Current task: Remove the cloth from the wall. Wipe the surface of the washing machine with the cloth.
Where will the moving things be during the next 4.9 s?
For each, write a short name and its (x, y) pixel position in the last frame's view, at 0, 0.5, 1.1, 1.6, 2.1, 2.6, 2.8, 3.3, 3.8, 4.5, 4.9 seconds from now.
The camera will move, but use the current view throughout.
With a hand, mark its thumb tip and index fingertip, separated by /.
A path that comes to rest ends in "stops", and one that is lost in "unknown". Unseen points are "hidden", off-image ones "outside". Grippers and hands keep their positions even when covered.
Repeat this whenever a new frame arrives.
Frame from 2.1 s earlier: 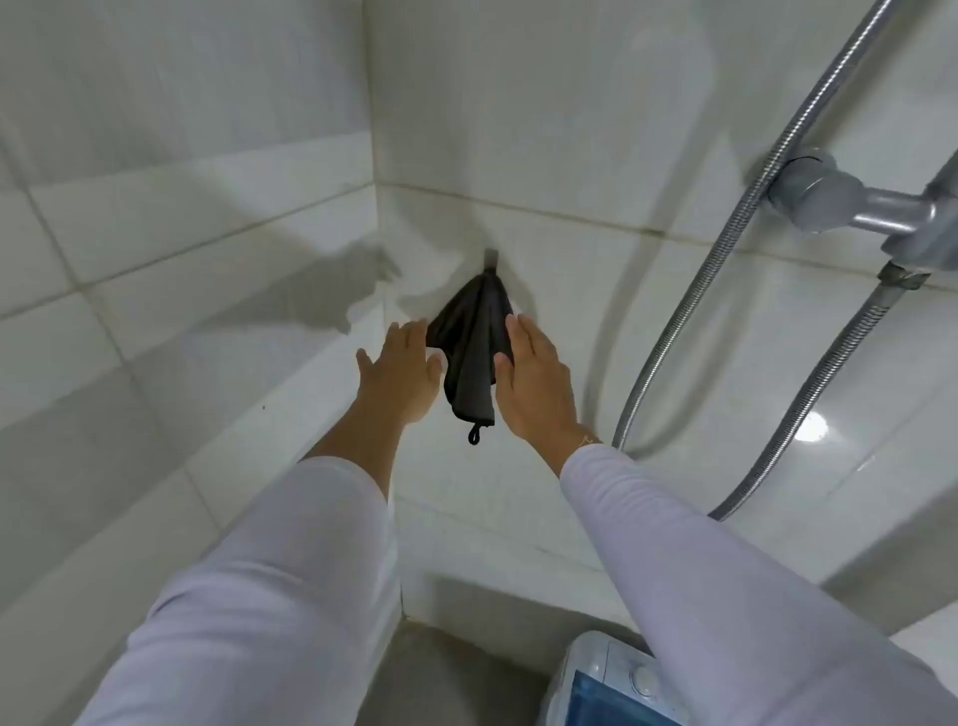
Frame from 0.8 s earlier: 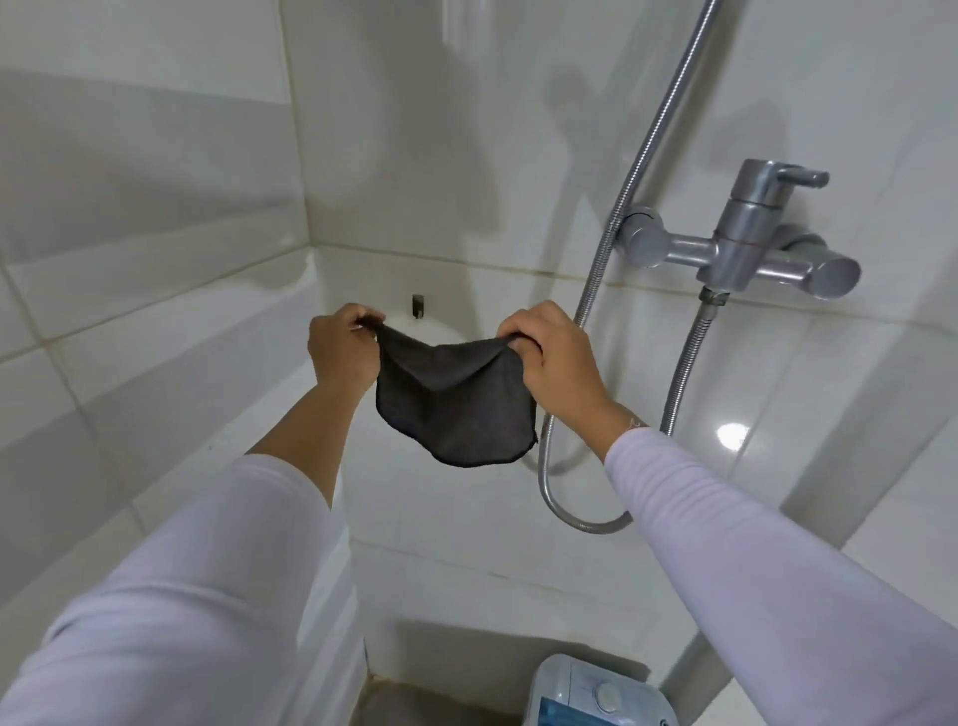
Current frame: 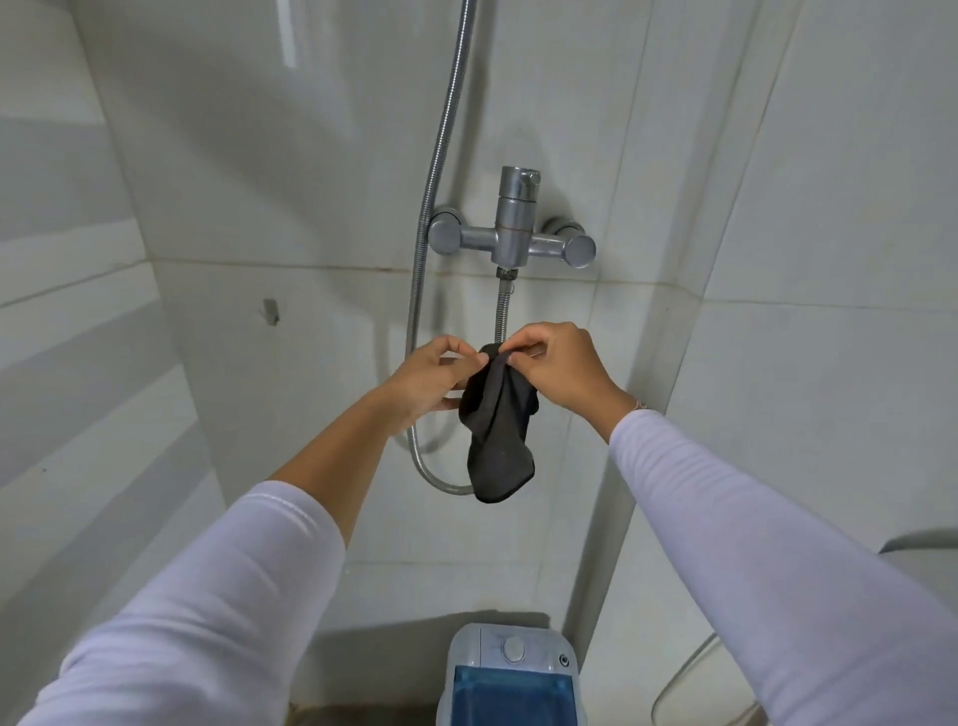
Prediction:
dark gray cloth: (498, 419) (577, 458) (574, 559) (549, 657) (561, 697) (580, 710) (580, 678) (561, 628) (549, 633) (567, 675) (564, 642)
left hand: (486, 359)/(478, 362) (536, 421)/(558, 428) (564, 532)/(555, 500) (546, 641)/(551, 612) (551, 674)/(540, 667) (566, 672)/(575, 677) (543, 656)/(560, 664) outside/(517, 652) stops
right hand: (512, 356)/(499, 352) (610, 395)/(591, 373) (613, 517)/(604, 513) (553, 659)/(547, 647) (558, 685)/(570, 674) (576, 676)/(563, 676) (573, 672)/(571, 656) (565, 640)/(567, 619) (556, 639)/(551, 623) (573, 680)/(560, 663) (574, 651)/(562, 629)

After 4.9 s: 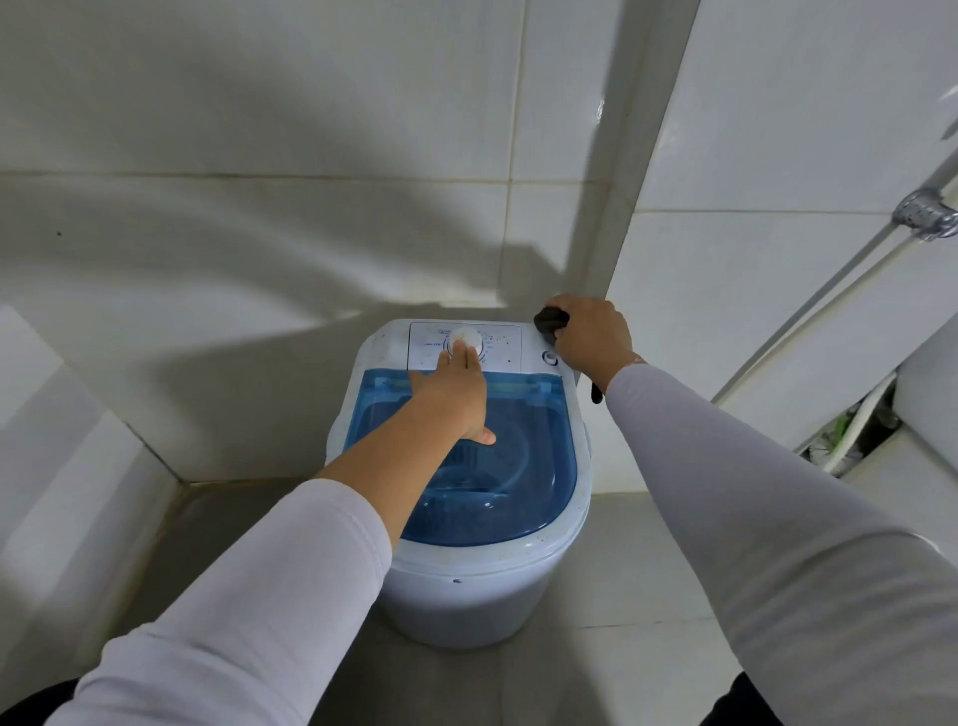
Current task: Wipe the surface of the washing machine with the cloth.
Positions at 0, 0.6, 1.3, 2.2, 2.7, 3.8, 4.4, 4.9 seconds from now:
dark gray cloth: (551, 323) (566, 357) (588, 417) (585, 430) (595, 501) (556, 566) (438, 571) (457, 457)
left hand: (487, 440)/(469, 343) (487, 441)/(468, 345) (489, 440)/(465, 343) (462, 487)/(435, 386) (465, 486)/(442, 390) (427, 501)/(390, 399) (433, 497)/(381, 399) (421, 527)/(323, 478)
right hand: (568, 333)/(547, 310) (576, 358)/(565, 352) (578, 418)/(566, 410) (595, 437)/(569, 422) (599, 496)/(577, 480) (543, 540)/(550, 528) (414, 542)/(430, 520) (463, 463)/(419, 453)

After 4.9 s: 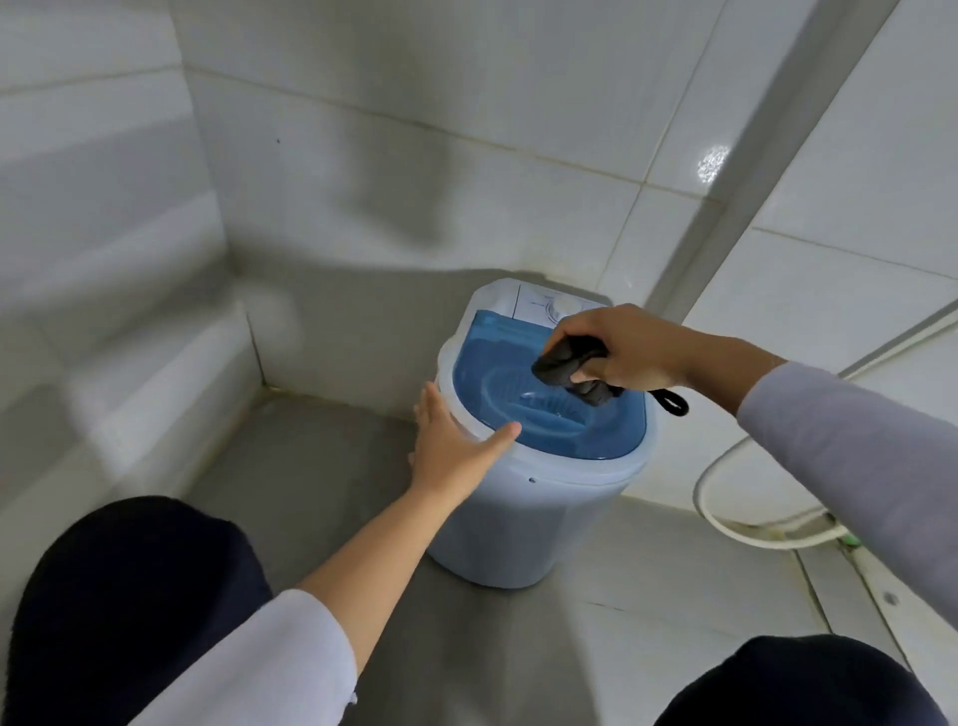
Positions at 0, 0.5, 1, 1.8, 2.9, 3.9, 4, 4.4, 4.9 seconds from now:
dark gray cloth: (575, 368) (523, 417) (491, 426) (452, 329) (468, 307) (476, 300) (480, 293) (504, 272) (554, 251)
left hand: (521, 425)/(440, 376) (535, 457)/(435, 392) (542, 457)/(440, 389) (469, 408)/(415, 379) (467, 396)/(440, 363) (462, 337)/(453, 328) (462, 337)/(454, 327) (460, 335)/(460, 323) (466, 322)/(455, 299)
right hand: (578, 374)/(544, 359) (538, 400)/(505, 427) (508, 427)/(490, 447) (473, 318)/(434, 327) (481, 300)/(455, 307) (494, 299)/(466, 286) (498, 292)/(472, 278) (522, 270)/(504, 260) (554, 255)/(547, 240)

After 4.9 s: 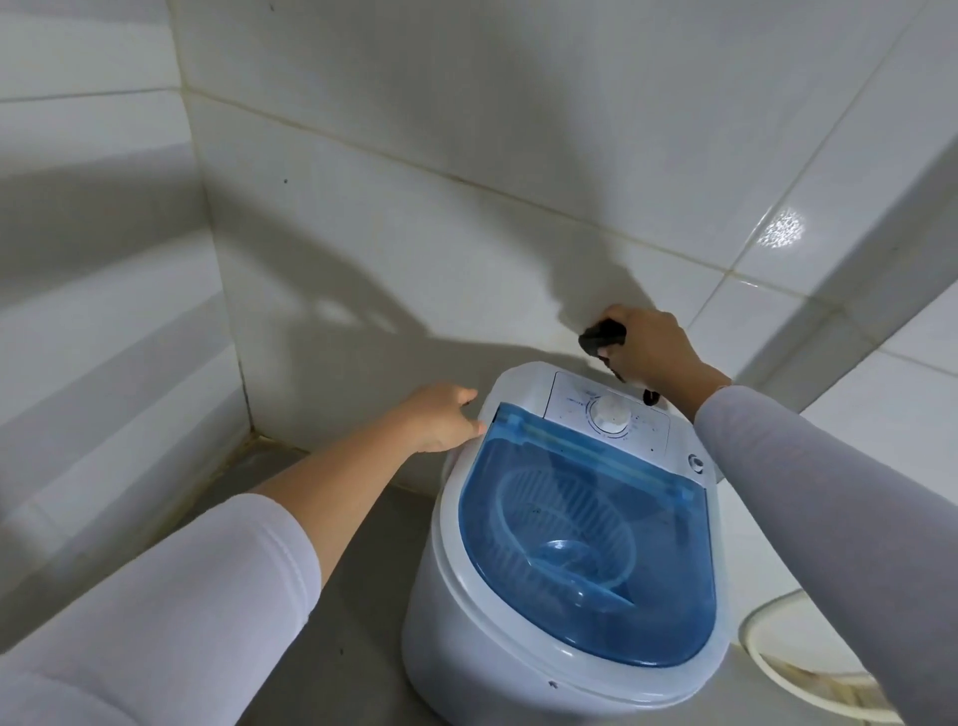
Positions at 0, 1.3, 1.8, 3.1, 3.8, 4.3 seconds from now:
dark gray cloth: (605, 340) (574, 354) (563, 391) (601, 385) (645, 414) (626, 441)
left hand: (485, 423)/(475, 385) (494, 406)/(502, 405) (492, 408)/(506, 409) (554, 406)/(540, 384) (548, 406)/(539, 394) (545, 407)/(538, 391)
right hand: (605, 346)/(596, 325) (578, 359)/(567, 344) (584, 390)/(547, 386) (634, 381)/(583, 380) (641, 417)/(633, 405) (629, 448)/(612, 432)

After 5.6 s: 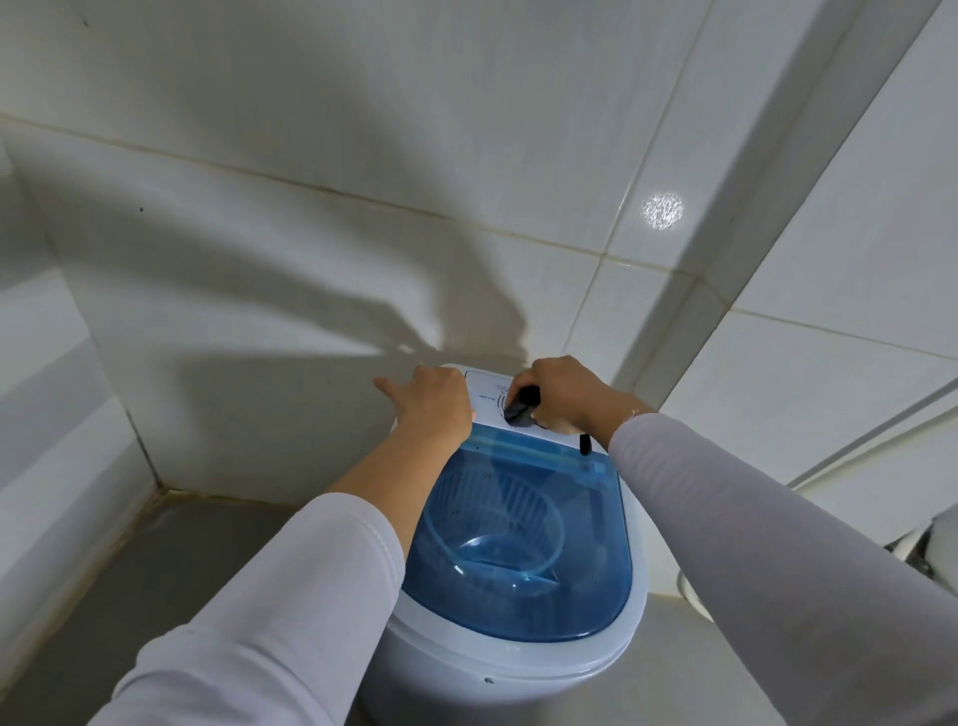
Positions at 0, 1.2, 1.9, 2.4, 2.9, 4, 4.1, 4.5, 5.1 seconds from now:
dark gray cloth: (522, 404) (422, 416) (411, 418) (447, 426) (502, 439) (614, 431) (568, 405) (385, 434) (424, 452)
left hand: (462, 406)/(451, 390) (416, 540)/(377, 477) (413, 532)/(371, 460) (413, 534)/(374, 464) (417, 532)/(377, 465) (413, 533)/(372, 471) (412, 537)/(373, 475) (410, 538)/(370, 469) (409, 543)/(366, 471)
right hand: (529, 410)/(507, 404) (433, 381)/(442, 369) (398, 425)/(400, 402) (451, 440)/(453, 407) (515, 445)/(508, 420) (615, 439)/(615, 411) (562, 415)/(562, 384) (388, 435)/(378, 406) (433, 462)/(426, 427)

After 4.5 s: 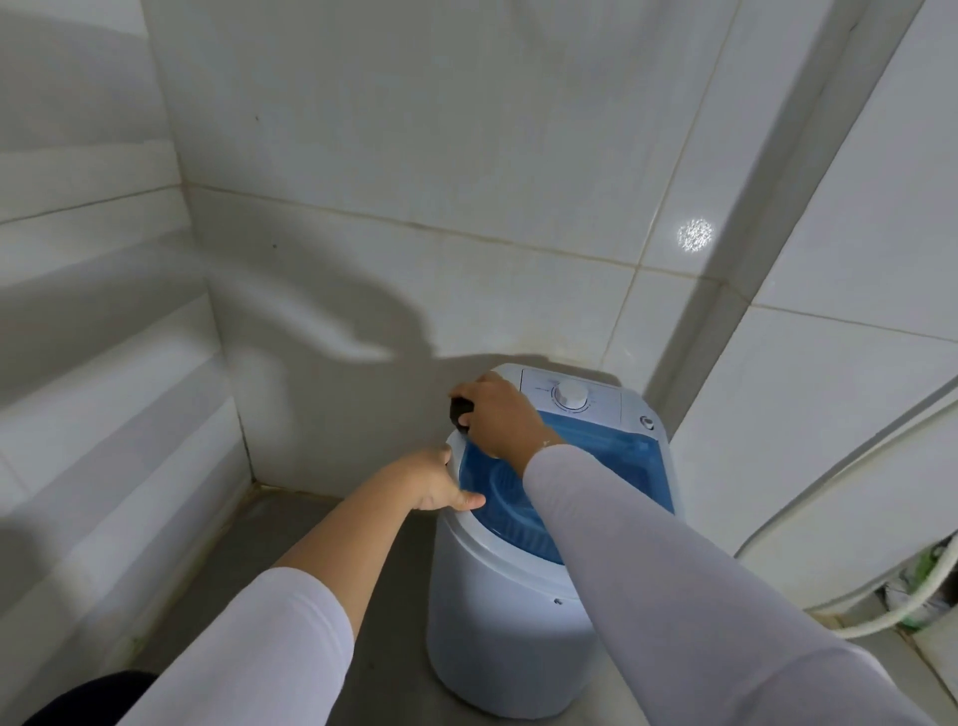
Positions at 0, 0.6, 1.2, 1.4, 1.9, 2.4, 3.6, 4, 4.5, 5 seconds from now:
dark gray cloth: (463, 412) (493, 429) (551, 439) (570, 445) (629, 460) (662, 463) (494, 455) (526, 464) (583, 474) (649, 489)
right hand: (466, 411)/(455, 391) (501, 436)/(493, 410) (564, 443)/(547, 428) (583, 450)/(563, 432) (646, 466)/(621, 463) (672, 468)/(652, 460) (491, 467)/(479, 437) (527, 475)/(512, 448) (588, 487)/(567, 459) (650, 499)/(632, 476)

